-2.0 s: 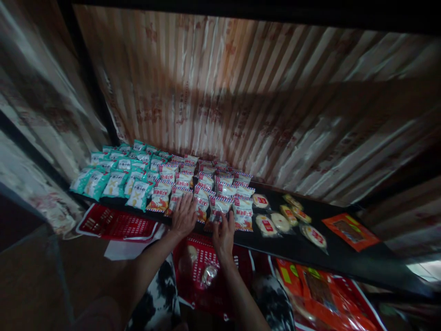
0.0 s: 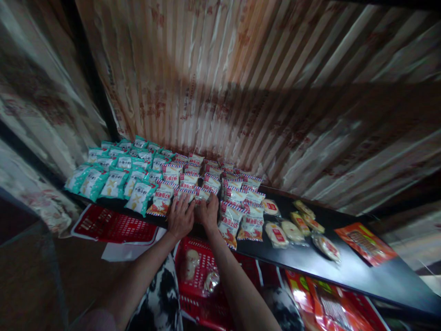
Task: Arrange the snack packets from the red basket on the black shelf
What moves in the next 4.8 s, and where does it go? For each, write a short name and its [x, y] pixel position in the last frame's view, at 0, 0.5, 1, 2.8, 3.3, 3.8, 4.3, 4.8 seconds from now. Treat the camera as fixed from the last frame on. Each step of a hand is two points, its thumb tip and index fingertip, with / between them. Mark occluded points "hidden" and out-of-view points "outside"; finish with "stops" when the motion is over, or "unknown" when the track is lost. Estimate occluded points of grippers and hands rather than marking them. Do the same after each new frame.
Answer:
right hand: [204, 199]/[211, 193] [209, 187]/[216, 183] [209, 187]/[213, 183] [213, 171]/[213, 172] unknown

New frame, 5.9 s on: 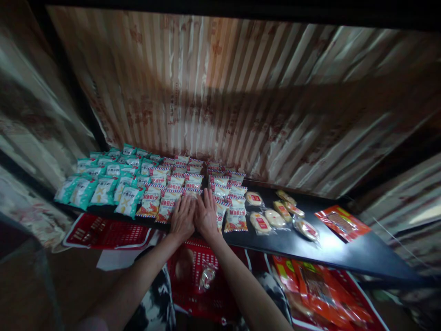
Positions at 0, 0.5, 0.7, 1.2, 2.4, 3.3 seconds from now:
white and orange snack packet with striped ends: [218, 215] [215, 213] [217, 219] [216, 215] [209, 215] [208, 216]
white and orange snack packet with striped ends: [221, 193] [221, 193] [221, 193] [221, 193] [211, 190] [209, 189]
left hand: [193, 213]/[195, 200] [205, 221]/[206, 206] [215, 229]/[213, 209] [219, 226]/[219, 210] [214, 223]/[216, 207] [213, 219]/[215, 203]
right hand: [198, 206]/[197, 195] [217, 213]/[220, 200] [232, 214]/[242, 206] [231, 210]/[237, 199] [223, 188]/[225, 182] [216, 182]/[217, 178]

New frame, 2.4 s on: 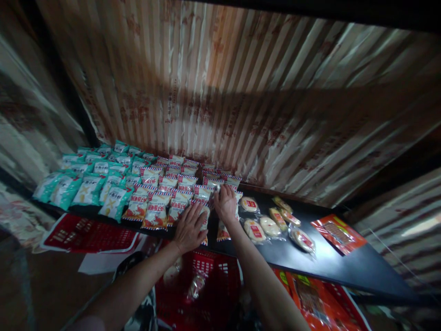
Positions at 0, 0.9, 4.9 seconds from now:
white and orange snack packet with striped ends: [200, 222] [199, 222] [194, 210]
right hand: [217, 192]/[219, 186] [209, 185]/[211, 181] [216, 164]/[213, 165]

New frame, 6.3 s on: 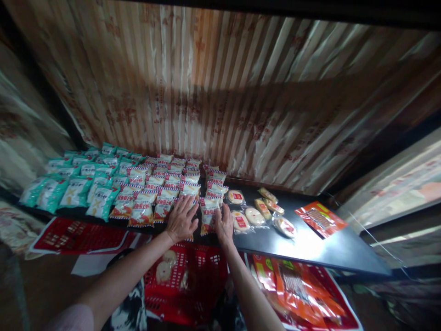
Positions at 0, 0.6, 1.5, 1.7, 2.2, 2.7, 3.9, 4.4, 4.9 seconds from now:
white and orange snack packet with striped ends: [187, 219] [167, 203] [167, 203] [167, 203] [167, 203] [167, 203] hidden hidden hidden
white and orange snack packet with striped ends: [189, 192] [188, 194] [186, 201] [184, 211] [176, 240] stops
left hand: [197, 219]/[200, 204] [185, 173]/[187, 168] [181, 177]/[182, 174] [181, 179]/[182, 176] [180, 178]/[181, 174] [173, 196]/[173, 186] [161, 207]/[160, 195] [186, 202]/[185, 193] [202, 195]/[201, 188]
right hand: [219, 209]/[222, 203] [190, 177]/[189, 173] [184, 183]/[183, 186] [183, 185]/[182, 189] unknown

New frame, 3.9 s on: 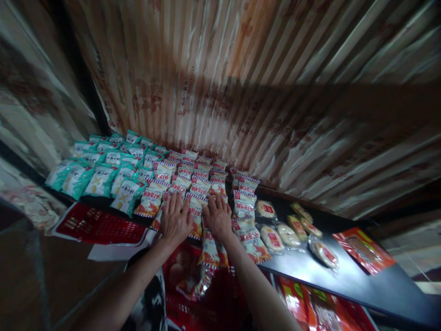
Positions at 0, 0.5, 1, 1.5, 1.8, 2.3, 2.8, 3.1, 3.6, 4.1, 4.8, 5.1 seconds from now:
left hand: [192, 213]/[190, 198] [219, 212]/[217, 201] [234, 205]/[232, 196] [234, 205]/[230, 195] [231, 203]/[227, 192] [227, 198]/[223, 190] [224, 186]/[222, 177] [230, 186]/[222, 175] [222, 183]/[220, 173] [224, 182]/[220, 173] [222, 169]/[223, 164] [222, 164]/[224, 159]
right hand: [205, 206]/[209, 195] [252, 201]/[253, 198] [246, 205]/[246, 199] [254, 196]/[254, 192] [251, 192]/[251, 188] [246, 182]/[245, 180] [242, 186]/[242, 182] [241, 187]/[240, 183] [241, 187]/[241, 184] [239, 187]/[239, 184] [246, 187]/[240, 185] [247, 187]/[240, 186]

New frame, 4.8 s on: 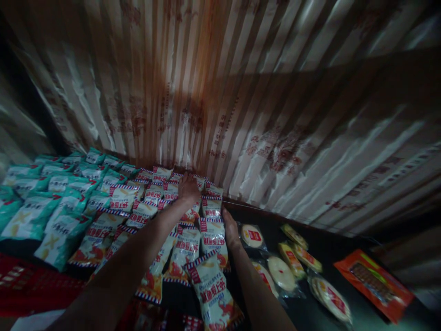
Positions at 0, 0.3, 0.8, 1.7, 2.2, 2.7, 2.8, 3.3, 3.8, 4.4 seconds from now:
white and orange snack packet with striped ends: [213, 291] [213, 291] [213, 291] [213, 291] [213, 291] [216, 294] [216, 294] [212, 276] [212, 275] [209, 279]
left hand: [195, 188]/[198, 182] [198, 181]/[201, 175] [203, 180]/[206, 174] [203, 185]/[203, 185] [200, 194]/[201, 190] [210, 277]/[215, 248] [211, 297]/[217, 265] [207, 325]/[212, 286] [195, 303]/[197, 269] [186, 297]/[187, 268]
right hand: [224, 209]/[219, 206] [224, 210]/[218, 207] [224, 211]/[218, 209] [224, 212]/[220, 208] [226, 210]/[220, 206] [240, 227]/[230, 218] [243, 237]/[233, 227] [237, 277]/[229, 258] [232, 283]/[227, 265] [220, 298]/[221, 275]

